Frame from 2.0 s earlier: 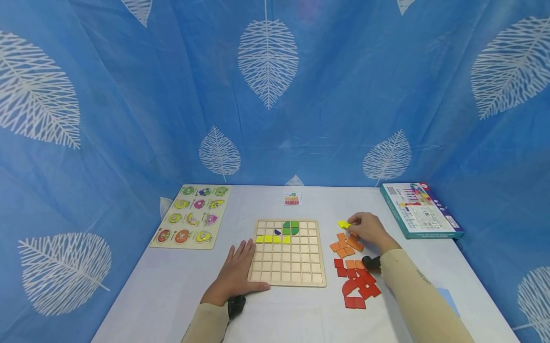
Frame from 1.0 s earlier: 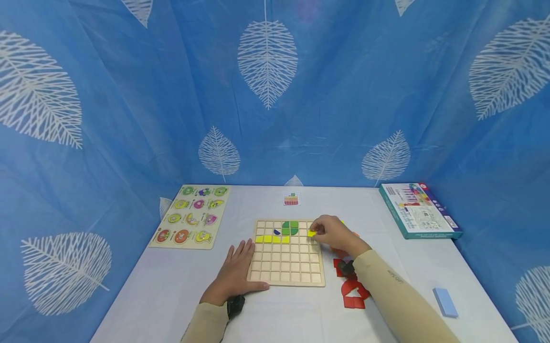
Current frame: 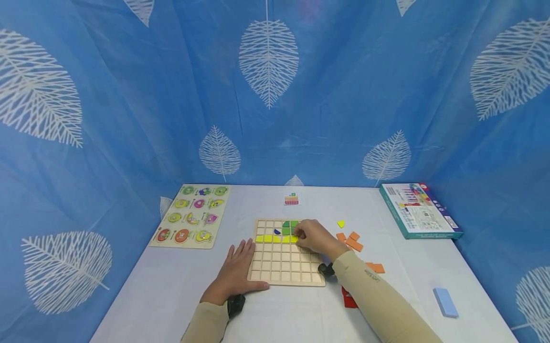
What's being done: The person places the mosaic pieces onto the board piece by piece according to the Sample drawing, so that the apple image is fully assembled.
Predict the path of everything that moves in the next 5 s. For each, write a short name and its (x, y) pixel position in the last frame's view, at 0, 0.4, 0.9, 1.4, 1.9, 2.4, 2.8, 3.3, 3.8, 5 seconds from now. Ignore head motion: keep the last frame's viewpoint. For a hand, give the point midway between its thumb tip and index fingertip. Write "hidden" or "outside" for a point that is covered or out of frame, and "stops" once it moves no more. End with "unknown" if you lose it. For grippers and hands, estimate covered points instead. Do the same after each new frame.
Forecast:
yellow quarter-circle tile: (341, 224) (341, 224) (341, 224) (339, 225) (327, 225) (307, 237) (303, 240) stops
right hand: (297, 240) (309, 230) (341, 224) (339, 226) (329, 227) (306, 237) (302, 241) (301, 241) (308, 232) (339, 239)

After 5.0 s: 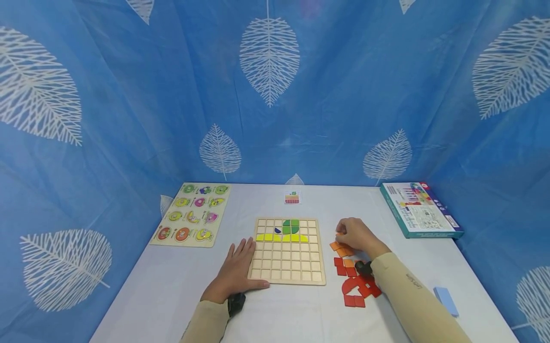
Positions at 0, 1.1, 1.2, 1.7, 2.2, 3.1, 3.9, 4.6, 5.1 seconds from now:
orange square tile: (339, 234) (304, 238) (298, 240) (270, 246) (259, 245) stops
right hand: (339, 238) (305, 241) (297, 242) (269, 247) (259, 246) (264, 243) (342, 230) (355, 237) (352, 235)

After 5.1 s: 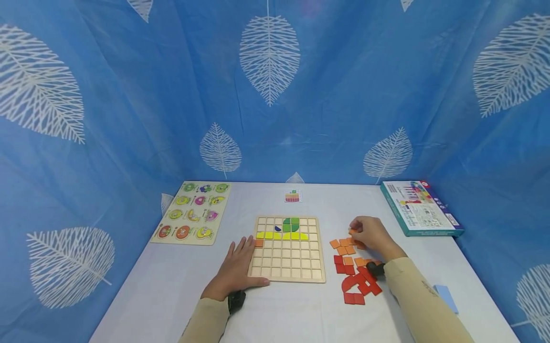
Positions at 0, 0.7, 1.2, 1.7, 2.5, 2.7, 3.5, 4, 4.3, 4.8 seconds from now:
orange square tile: (352, 232) (315, 234) (285, 241) (269, 242) stops
orange square tile: (334, 243) (334, 243) (334, 243) (334, 243) (334, 243) (334, 243) (336, 243) (333, 243) (331, 242) (323, 236)
right hand: (352, 233) (315, 235) (285, 243) (269, 247) (276, 242) (289, 238) (335, 247) (332, 245) (331, 245) (323, 238)

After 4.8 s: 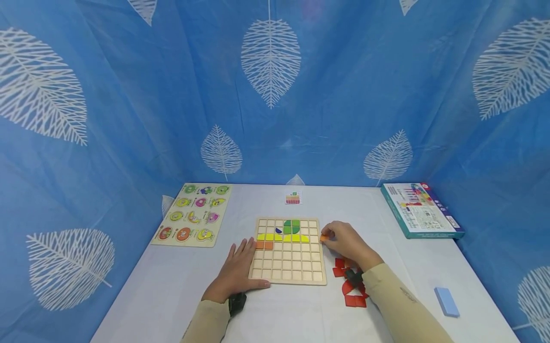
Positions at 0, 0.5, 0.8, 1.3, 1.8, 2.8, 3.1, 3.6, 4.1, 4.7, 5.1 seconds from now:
orange square tile: (324, 238) (302, 238) (287, 242) (278, 246) stops
orange square tile: (343, 246) (343, 246) (343, 246) (343, 246) (343, 246) (343, 246) (343, 246) (342, 247) (341, 243) (334, 239) (307, 242)
right hand: (324, 240) (302, 239) (287, 243) (278, 247) (277, 247) (327, 238) (340, 247) (340, 245) (340, 245) (333, 241) (307, 245)

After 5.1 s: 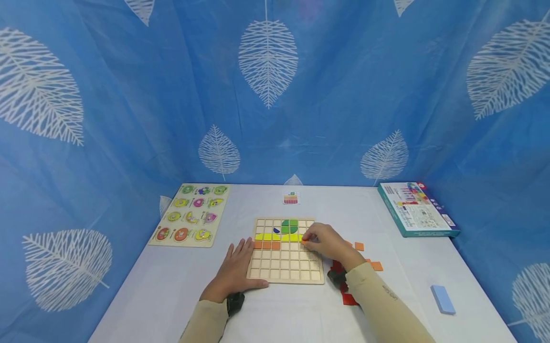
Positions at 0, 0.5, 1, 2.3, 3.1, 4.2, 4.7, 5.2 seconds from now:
orange square tile: (305, 242) (285, 246) stops
orange square tile: (348, 245) (348, 245) (348, 245) (346, 247) (316, 242) (294, 246) stops
right hand: (305, 245) (285, 250) (288, 247) (346, 249) (316, 245) (295, 248) (329, 238) (358, 251)

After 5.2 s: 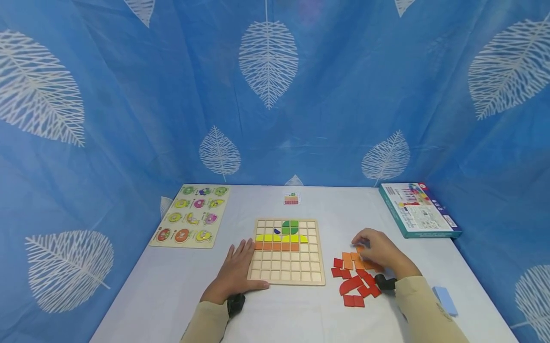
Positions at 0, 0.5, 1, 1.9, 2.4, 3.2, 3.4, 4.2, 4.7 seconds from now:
orange square tile: (360, 250) (359, 248) (351, 246) (305, 248) stops
right hand: (359, 251) (361, 252) (352, 249) (308, 249) (306, 250) (332, 247) (340, 252) stops

